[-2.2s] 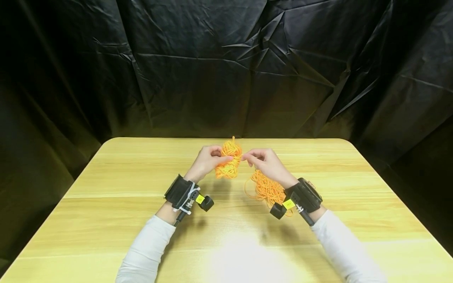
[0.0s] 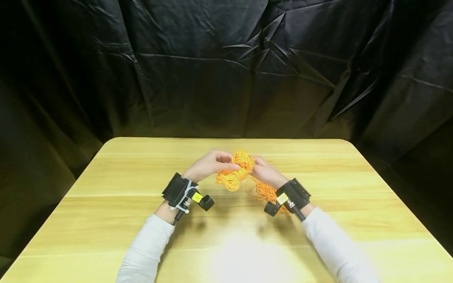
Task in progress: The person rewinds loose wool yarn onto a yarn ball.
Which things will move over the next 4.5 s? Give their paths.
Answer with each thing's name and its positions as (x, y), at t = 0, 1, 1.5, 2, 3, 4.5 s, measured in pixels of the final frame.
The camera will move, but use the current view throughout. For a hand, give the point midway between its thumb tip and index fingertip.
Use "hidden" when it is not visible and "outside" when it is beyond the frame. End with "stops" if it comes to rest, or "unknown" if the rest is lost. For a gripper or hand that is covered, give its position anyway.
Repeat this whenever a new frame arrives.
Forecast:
orange yarn ball: (236, 171) (228, 155) (229, 163) (231, 168) (233, 159) (235, 172)
left hand: (234, 166) (225, 151) (228, 160) (231, 164) (229, 152) (232, 167)
right hand: (236, 163) (234, 175) (243, 152) (234, 148) (224, 182) (240, 155)

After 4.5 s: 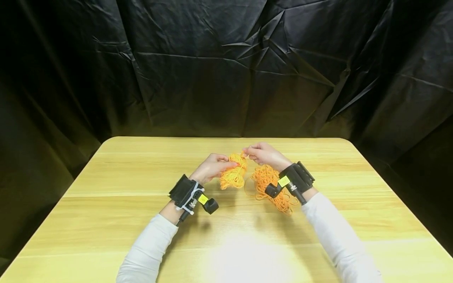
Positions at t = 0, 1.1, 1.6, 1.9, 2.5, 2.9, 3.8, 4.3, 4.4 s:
orange yarn ball: (234, 171) (232, 156) (236, 160) (241, 162) (229, 157) (230, 153) (237, 171) (233, 167) (233, 167)
left hand: (231, 166) (223, 150) (228, 152) (231, 156) (223, 154) (224, 148) (233, 167) (227, 163) (226, 163)
right hand: (239, 154) (232, 181) (236, 181) (236, 175) (227, 193) (228, 188) (239, 157) stops

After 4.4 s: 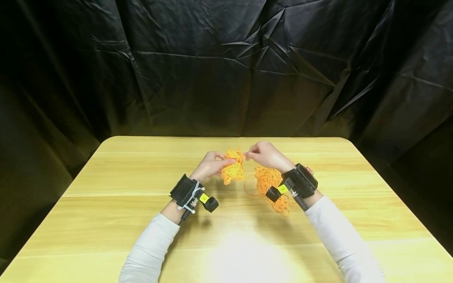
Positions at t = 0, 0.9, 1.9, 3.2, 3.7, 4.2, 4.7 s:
orange yarn ball: (233, 167) (229, 153) (237, 169) (235, 160) (235, 154) (238, 160) (239, 170)
left hand: (226, 162) (221, 148) (234, 164) (229, 155) (227, 150) (231, 154) (235, 165)
right hand: (241, 158) (229, 185) (239, 170) (237, 162) (229, 188) (236, 184) (242, 168)

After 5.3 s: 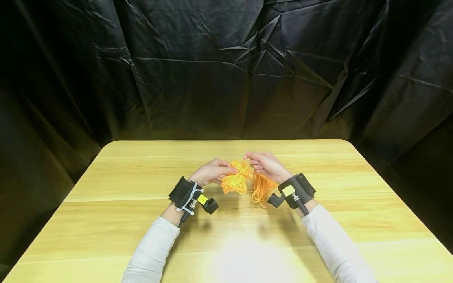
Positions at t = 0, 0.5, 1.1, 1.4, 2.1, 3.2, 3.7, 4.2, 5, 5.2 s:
orange yarn ball: (237, 177) (226, 172) (224, 170) (230, 170) (234, 177) (233, 164) (237, 173) (237, 180) (231, 166) (228, 162)
left hand: (229, 174) (222, 169) (221, 165) (226, 166) (228, 173) (225, 157) (232, 164) (233, 174) (222, 160) (219, 156)
right hand: (241, 157) (265, 133) (264, 161) (238, 159) (246, 148) (228, 186) (238, 179) (241, 163) (233, 157) (230, 169)

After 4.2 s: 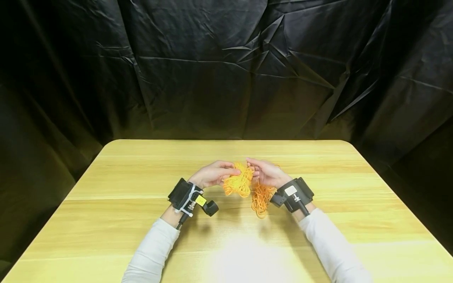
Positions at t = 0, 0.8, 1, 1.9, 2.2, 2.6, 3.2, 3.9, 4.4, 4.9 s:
orange yarn ball: (239, 180) (233, 166) (229, 162) (235, 168) (237, 173) (235, 177) (233, 172) (230, 162) (233, 166) (236, 176)
left hand: (235, 174) (223, 160) (221, 155) (228, 159) (232, 163) (232, 168) (224, 163) (221, 154) (227, 158) (233, 167)
right hand: (242, 163) (235, 157) (232, 168) (235, 186) (236, 178) (240, 164) (234, 160) (227, 194) (230, 190) (239, 178)

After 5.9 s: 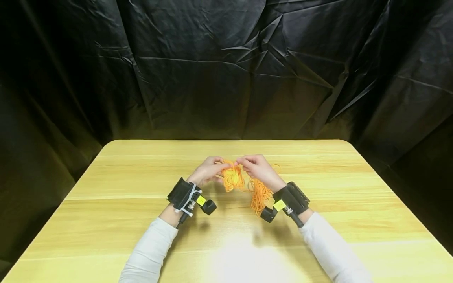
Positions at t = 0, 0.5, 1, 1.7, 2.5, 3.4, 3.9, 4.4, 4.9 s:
orange yarn ball: (233, 175) (226, 162) (222, 158) (227, 159) (236, 174) (233, 175) (228, 164) (230, 164) (238, 176)
left hand: (225, 166) (213, 154) (210, 150) (216, 151) (231, 164) (226, 164) (221, 152) (223, 153) (231, 164)
right hand: (231, 163) (229, 177) (236, 211) (226, 188) (236, 174) (232, 163) (230, 174) (229, 182) (236, 183)

